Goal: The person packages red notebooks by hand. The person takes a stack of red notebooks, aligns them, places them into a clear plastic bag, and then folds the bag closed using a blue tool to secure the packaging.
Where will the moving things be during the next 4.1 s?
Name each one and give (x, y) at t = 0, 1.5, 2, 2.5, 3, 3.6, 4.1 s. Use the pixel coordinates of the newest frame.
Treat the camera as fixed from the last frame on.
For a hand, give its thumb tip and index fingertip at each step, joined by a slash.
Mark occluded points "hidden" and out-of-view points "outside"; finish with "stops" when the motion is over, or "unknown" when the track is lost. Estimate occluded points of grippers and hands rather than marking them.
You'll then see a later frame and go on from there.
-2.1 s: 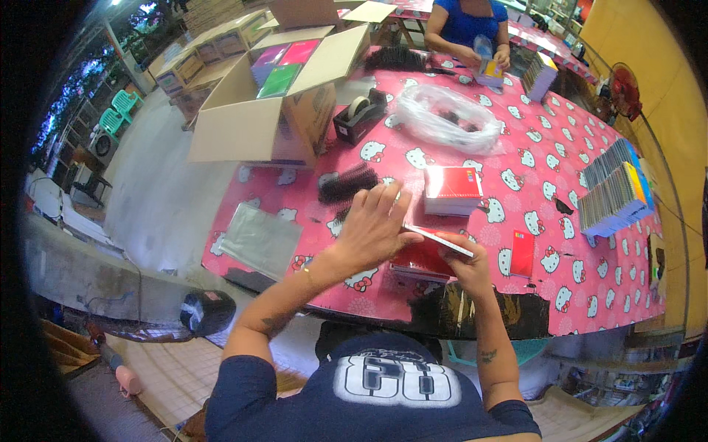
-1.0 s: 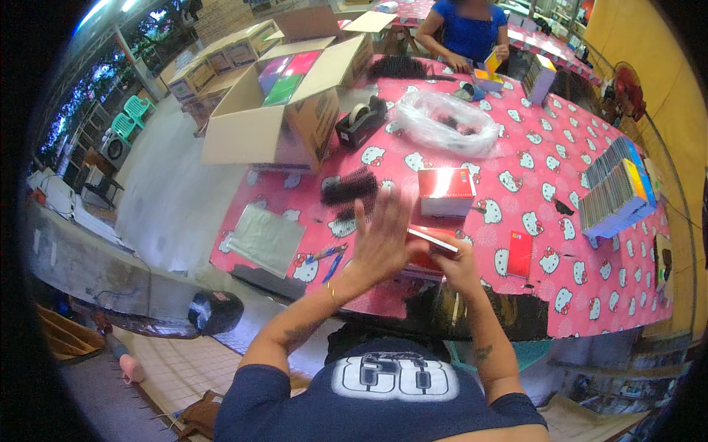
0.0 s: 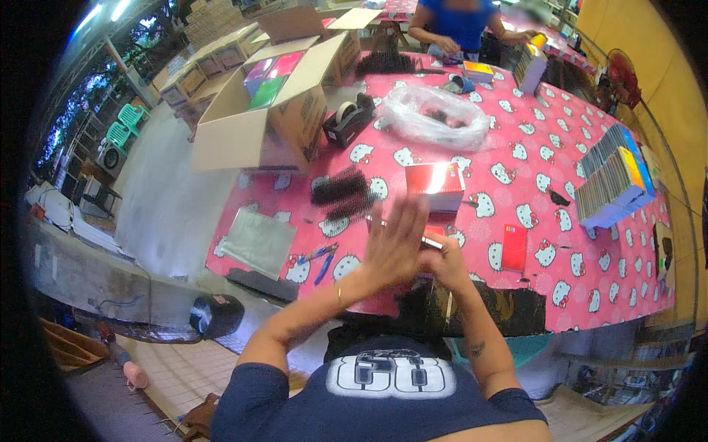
blue-handled pliers: (321, 260) (312, 255) (376, 260) (320, 255) (316, 270) stops
red notebook: (427, 240) (392, 242) (397, 243) (452, 228) (518, 248) (511, 251) (511, 251)
left hand: (435, 262)/(419, 208) (323, 262)/(319, 251) (364, 247)/(383, 250) (327, 263)/(328, 246) (384, 263)/(399, 252) (356, 198)/(354, 188) (348, 200)/(349, 189)
right hand: (417, 249)/(410, 227) (411, 234)/(412, 221) (412, 234)/(413, 222) (474, 232)/(472, 217) (492, 252)/(490, 239) (429, 248)/(432, 237) (423, 249)/(423, 230)

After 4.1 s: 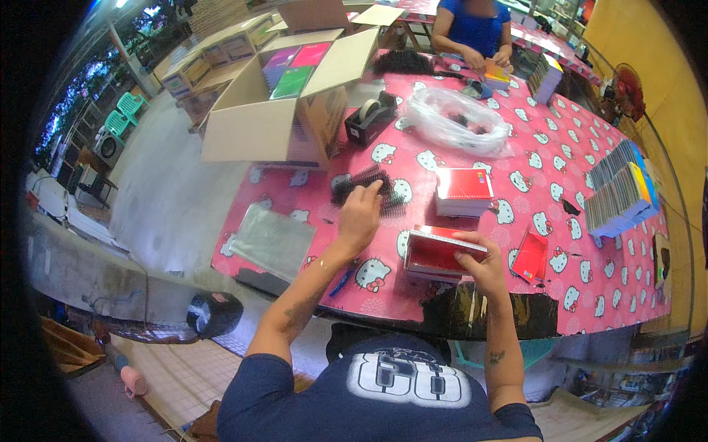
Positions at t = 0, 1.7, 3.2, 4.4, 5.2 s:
blue-handled pliers: (344, 277) (344, 277) (344, 277) (344, 277) (381, 264)
black spiral binding coil: (382, 201) (400, 219) (417, 225) (458, 236) (446, 231)
left hand: (378, 202)/(378, 190) (413, 234)/(418, 217) (451, 283)/(441, 233) (444, 254)/(454, 229) (367, 254)/(375, 251)
right hand: (458, 255)/(459, 236) (456, 252)/(454, 237) (451, 256)/(449, 237) (460, 263)/(472, 220) (453, 244)/(454, 230)

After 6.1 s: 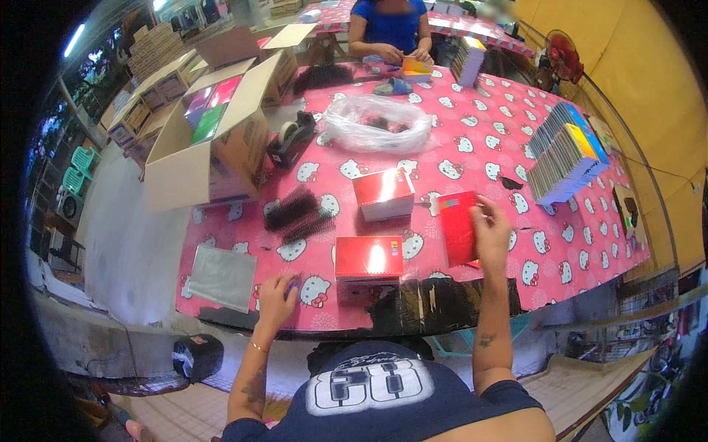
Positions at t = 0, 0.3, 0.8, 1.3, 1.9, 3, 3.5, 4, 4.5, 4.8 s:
blue-handled pliers: (292, 284) (278, 289) stops
red notebook: (458, 227) (481, 244) stops
red notebook: (368, 255) (368, 255) (387, 248) (378, 252) (376, 253) (377, 252) (381, 252) stops
black spiral binding coil: (473, 224) (470, 239) hidden hidden hidden hidden hidden hidden hidden hidden
black spiral binding coil: hidden hidden hidden (318, 226) (306, 243) (322, 231) (331, 234) (342, 234) (351, 238) (354, 236)
left hand: (299, 283)/(295, 268) (355, 282)/(366, 266) (353, 237)/(356, 223) (324, 231)/(322, 224) (329, 250)/(330, 238) (367, 268)/(348, 233) (374, 276)/(353, 236) (384, 279)/(361, 237) (364, 249)/(366, 242) (368, 256)/(367, 232)
right hand: (471, 213)/(475, 202) (495, 236)/(511, 229) (392, 256)/(397, 233) (389, 259)/(384, 246) (388, 256)/(385, 243) (385, 255)/(382, 241) (382, 257)/(377, 241) (379, 257)/(373, 241) stops

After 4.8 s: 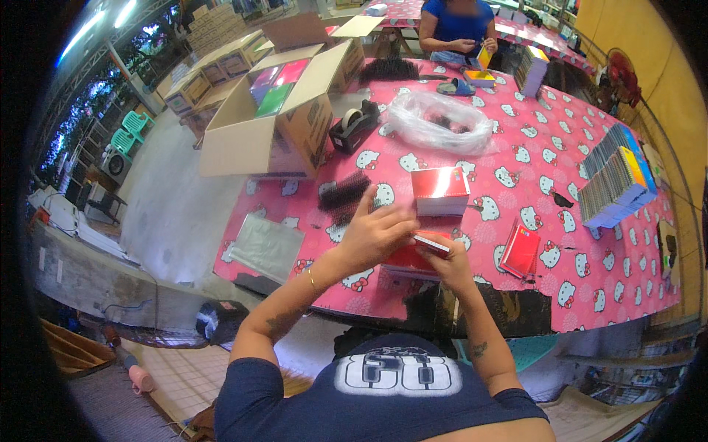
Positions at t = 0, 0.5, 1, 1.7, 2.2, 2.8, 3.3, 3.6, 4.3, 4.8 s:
blue-handled pliers: (303, 263) (303, 263) (303, 263) (303, 263) (333, 264) (370, 254) (325, 254) (305, 280) stops
red notebook: (427, 244) (426, 247) (430, 243) (413, 249) (402, 250) (401, 252) (521, 235) (525, 248) (521, 245) (533, 262)
black spiral binding coil: (398, 225) (401, 232) (408, 234) (416, 235) (406, 232) (402, 236) (534, 234) hidden hidden hidden
left hand: (409, 247)/(412, 223) (430, 283)/(419, 235) (438, 288)/(428, 241) (390, 243)/(394, 220) (337, 255)/(339, 247) (377, 255)/(380, 245) (342, 259)/(338, 243) outside outside outside
right hand: (417, 252)/(414, 236) (420, 252)/(416, 234) (421, 255)/(418, 234) (425, 243)/(425, 231) (416, 238)/(418, 226) (412, 242)/(417, 233) (537, 222)/(535, 217) (527, 250)/(546, 236) (540, 250)/(540, 246) (461, 252)/(461, 236)

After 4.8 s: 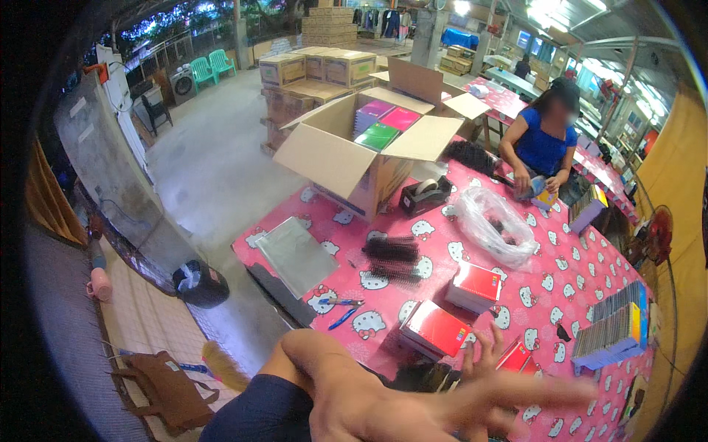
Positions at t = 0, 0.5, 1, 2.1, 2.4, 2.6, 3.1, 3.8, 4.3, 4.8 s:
black spiral binding coil: hidden hidden hidden (398, 276) (400, 278) (405, 276) (403, 281) (414, 287) (409, 285) (418, 287)
left hand: outside (379, 302)/(397, 295) (406, 280)/(403, 274) (394, 280)/(398, 275) (406, 280)/(405, 272) (411, 277)/(413, 267) (417, 296)/(422, 291) (424, 307)/(433, 295) (432, 326)/(435, 292) (424, 340)/(428, 299)
right hand: (472, 346)/(479, 334) (435, 348)/(438, 334) (452, 331)/(455, 319) (447, 332)/(450, 319) (447, 333)/(451, 321) (447, 334)/(451, 323) (447, 333)/(451, 320) (446, 334)/(448, 321) (442, 333)/(446, 320) (441, 332)/(447, 316)

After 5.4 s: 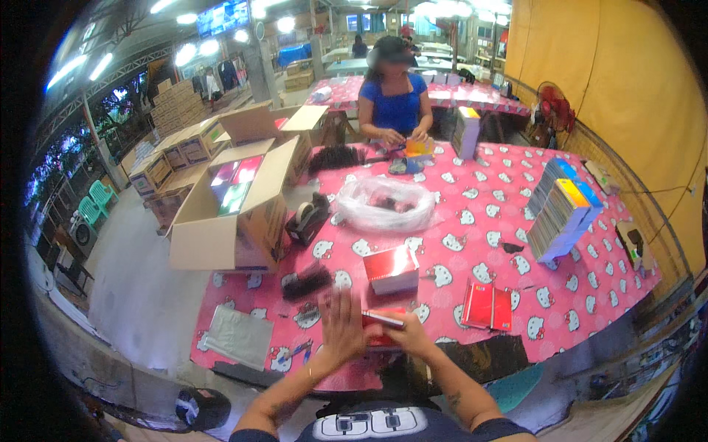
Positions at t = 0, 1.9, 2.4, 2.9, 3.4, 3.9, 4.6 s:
blue-handled pliers: (301, 351) (280, 343) (345, 343) (309, 341) stops
red notebook: (478, 305) (478, 305) (478, 305) (478, 305) (478, 305) (461, 304) hidden
red notebook: (378, 322) (367, 325) (368, 326) (412, 300) (495, 306) (484, 298) (479, 302)
black spiral binding coil: (348, 308) (370, 311) (368, 310) (420, 280) hidden hidden hidden
left hand: (382, 343)/(358, 308) (288, 337)/(290, 328) (342, 328)/(357, 333) (313, 347)/(314, 333) (348, 327)/(348, 319) (368, 343)/(369, 329) (360, 341)/(371, 327)
right hand: (378, 326)/(372, 309) (375, 317)/(374, 305) (373, 316)/(374, 307) (426, 290)/(429, 280) (502, 293)/(505, 298) (465, 301)/(489, 286) (433, 307)/(456, 277)

